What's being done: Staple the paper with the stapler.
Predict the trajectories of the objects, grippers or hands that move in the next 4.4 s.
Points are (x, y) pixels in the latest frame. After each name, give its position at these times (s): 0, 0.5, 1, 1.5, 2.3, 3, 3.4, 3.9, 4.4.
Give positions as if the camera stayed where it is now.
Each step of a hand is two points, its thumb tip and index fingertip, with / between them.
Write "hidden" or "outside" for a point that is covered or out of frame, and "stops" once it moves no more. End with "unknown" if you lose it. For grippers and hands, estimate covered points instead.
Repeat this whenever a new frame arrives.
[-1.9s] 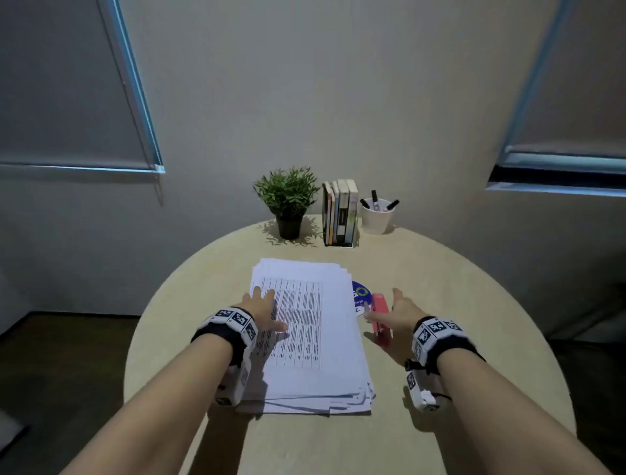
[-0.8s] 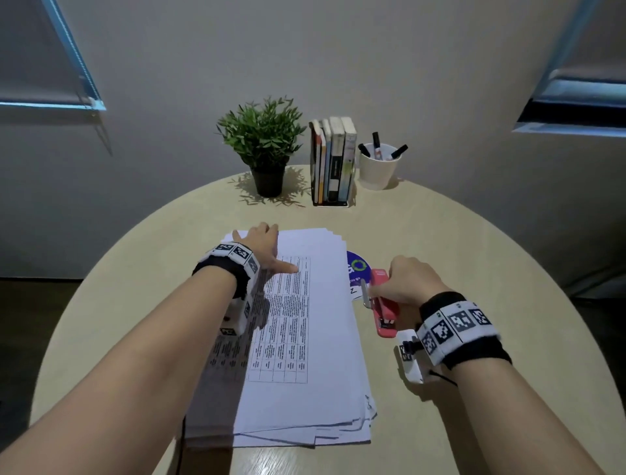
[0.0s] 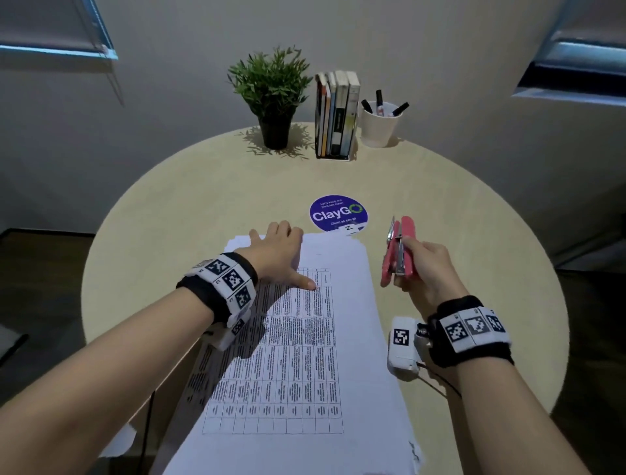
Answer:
pink stapler: (398, 251) (415, 254) (416, 255) (416, 254) (344, 314) (341, 313) (338, 306) (336, 305) (334, 300)
set of printed sheets: (289, 351) (290, 351) (288, 363) (289, 382) (283, 393) (281, 396) stops
left hand: (317, 289)/(295, 243) (320, 283)/(316, 240) (316, 274)/(315, 245) (323, 269)/(313, 273) (298, 335)/(291, 309) (293, 352)/(301, 295) stops
right hand: (404, 239)/(396, 252) (422, 241)/(409, 249) (421, 242)/(411, 249) (420, 240)/(412, 250) (332, 290)/(341, 289) (327, 282)/(336, 283) (322, 279)/(329, 276) (326, 278)/(335, 277) (326, 271)/(333, 271)

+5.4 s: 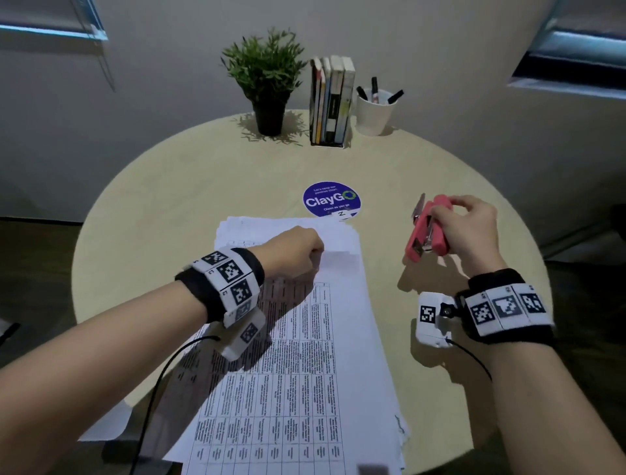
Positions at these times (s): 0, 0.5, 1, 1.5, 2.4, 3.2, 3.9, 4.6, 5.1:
pink stapler: (428, 227) (515, 201) (427, 221) (390, 229) (403, 262) stops
set of printed sheets: (289, 367) (433, 286) (429, 301) stops
set of printed sheets: hidden (283, 318) (283, 318) (283, 318) (277, 328) (280, 330) (287, 366) (287, 372) (287, 339)
left hand: (302, 261)/(307, 266) (407, 203)/(412, 208) (307, 234)/(296, 202) (350, 314)/(346, 264) (284, 266)/(282, 215) (298, 221)/(300, 217) (299, 237)/(290, 251) (288, 261)/(281, 253) (296, 280)/(300, 229)
right hand: (433, 206)/(439, 195) (530, 175)/(537, 159) (428, 199)/(435, 182) (389, 206)/(393, 190) (400, 241)/(404, 238) (403, 241)/(405, 238) (401, 240)/(401, 240) stops

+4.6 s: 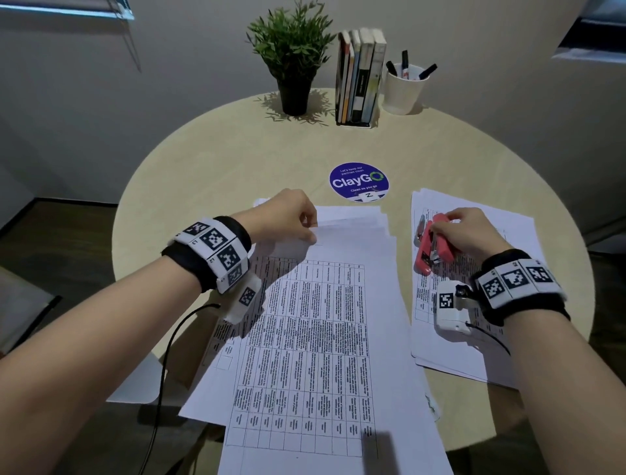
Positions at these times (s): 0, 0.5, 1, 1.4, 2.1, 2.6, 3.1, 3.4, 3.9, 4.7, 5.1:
pink stapler: (432, 244) (433, 243) (433, 243) (381, 231) (341, 271) (335, 255) (359, 222) (412, 194) (448, 181) (518, 189) (463, 189)
set of printed sheets: (319, 348) (317, 316) (323, 344) (321, 347) (321, 350) (319, 348) (314, 346) (312, 340) (305, 308) (497, 286) (474, 286)
left hand: (317, 241)/(310, 233) (325, 260)/(328, 210) (319, 241)/(307, 236) (306, 286)/(305, 243) (303, 304)/(314, 245) (301, 306)/(311, 254) (305, 279)/(298, 232) (279, 253)/(276, 235) (242, 238)/(232, 237) (413, 217)/(407, 205) (310, 236)/(306, 216)
right hand: (433, 220)/(432, 225) (433, 220)/(433, 225) (434, 222)/(433, 227) (373, 208)/(370, 199) (329, 240)/(338, 241) (326, 225)/(334, 228) (353, 195)/(353, 192) (412, 166)/(418, 149) (456, 152)/(459, 141) (532, 159)/(538, 147) (468, 158)/(476, 145)

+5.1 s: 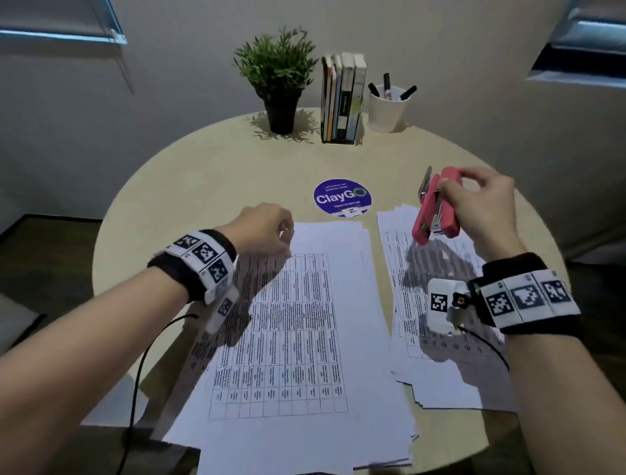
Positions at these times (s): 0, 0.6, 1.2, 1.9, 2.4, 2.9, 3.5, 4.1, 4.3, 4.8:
pink stapler: (437, 205) (405, 213) (344, 280) (332, 277) (327, 268) (341, 248) (397, 214) (472, 182) (502, 173) (450, 207)
set of printed sheets: (291, 333) (295, 359) (301, 362) (304, 360) (306, 355) (303, 363) (291, 339) (315, 241) (387, 261) (435, 301)
left hand: (292, 252)/(289, 232) (295, 257)/(290, 251) (293, 308)/(283, 282) (290, 318)/(286, 274) (289, 316)/(290, 267) (282, 291)/(276, 239) (245, 235)/(245, 213) (260, 188)/(264, 183) (335, 205)/(340, 204) (335, 234)/(324, 209)
right hand: (440, 175)/(448, 163) (407, 187)/(412, 174) (327, 257)/(327, 253) (312, 251)/(320, 250) (314, 241)/(319, 239) (335, 226)/(335, 218) (396, 187)/(400, 178) (486, 148)/(488, 152) (521, 140)/(506, 168) (460, 182)/(448, 199)

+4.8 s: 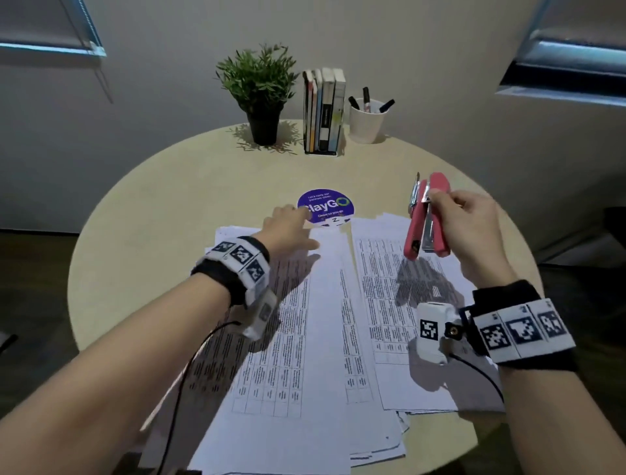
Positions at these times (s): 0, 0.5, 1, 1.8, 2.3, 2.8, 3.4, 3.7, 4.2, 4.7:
pink stapler: (426, 215) (369, 220) (357, 220) (290, 287) (283, 292) (279, 284) (305, 252) (351, 221) (428, 193) (502, 192)
set of printed sheets: (266, 343) (262, 339) (259, 347) (272, 372) (271, 373) (271, 373) (264, 374) (243, 330) (257, 246) (411, 289)
left hand: (319, 244)/(308, 219) (266, 267)/(261, 233) (260, 238)/(247, 239) (250, 273)/(248, 258) (245, 324)/(241, 283) (246, 324)/(242, 280) (244, 295)/(243, 258) (236, 238)/(229, 224) (221, 203)/(211, 199) (365, 234)/(364, 231)
right hand: (435, 191)/(425, 208) (376, 192)/(375, 214) (361, 194)/(362, 214) (273, 259)/(284, 257) (266, 261)/(278, 263) (258, 256)/(269, 252) (297, 225)/(300, 223) (349, 192)/(354, 186) (437, 163)/(440, 157) (513, 157)/(518, 151)

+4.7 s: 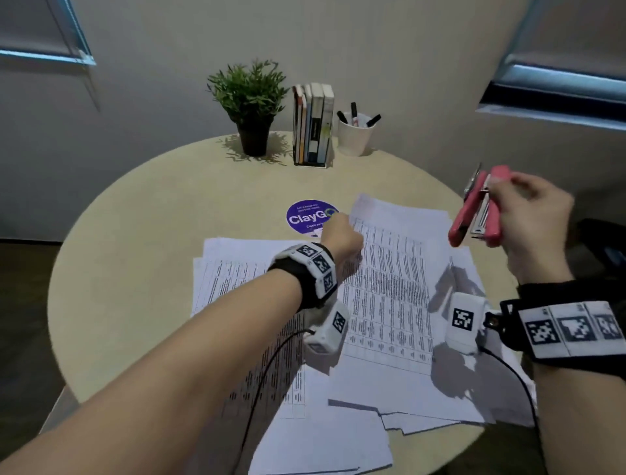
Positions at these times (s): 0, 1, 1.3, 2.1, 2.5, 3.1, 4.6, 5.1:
pink stapler: (480, 206) (376, 232) (342, 252) (289, 296) (288, 286) (297, 259) (470, 216) (426, 225)
set of printed sheets: (396, 299) (395, 315) (395, 315) (395, 315) (395, 315) (395, 315) hidden hidden
set of printed sheets: (269, 348) (264, 361) (265, 374) (269, 374) (274, 367) (271, 370) (394, 306) (405, 319)
left hand: (352, 245)/(351, 242) (234, 268)/(239, 263) (243, 287)/(249, 257) (259, 339)/(254, 290) (257, 340)/(252, 290) (252, 324)/(240, 266) (338, 249)/(340, 244) (298, 262)/(285, 229)
right hand: (490, 174)/(494, 168) (378, 207)/(383, 199) (333, 226)/(339, 215) (281, 263)/(287, 262) (279, 255)/(287, 258) (287, 234)/(291, 238) (479, 187)/(487, 181) (429, 197)/(436, 194)

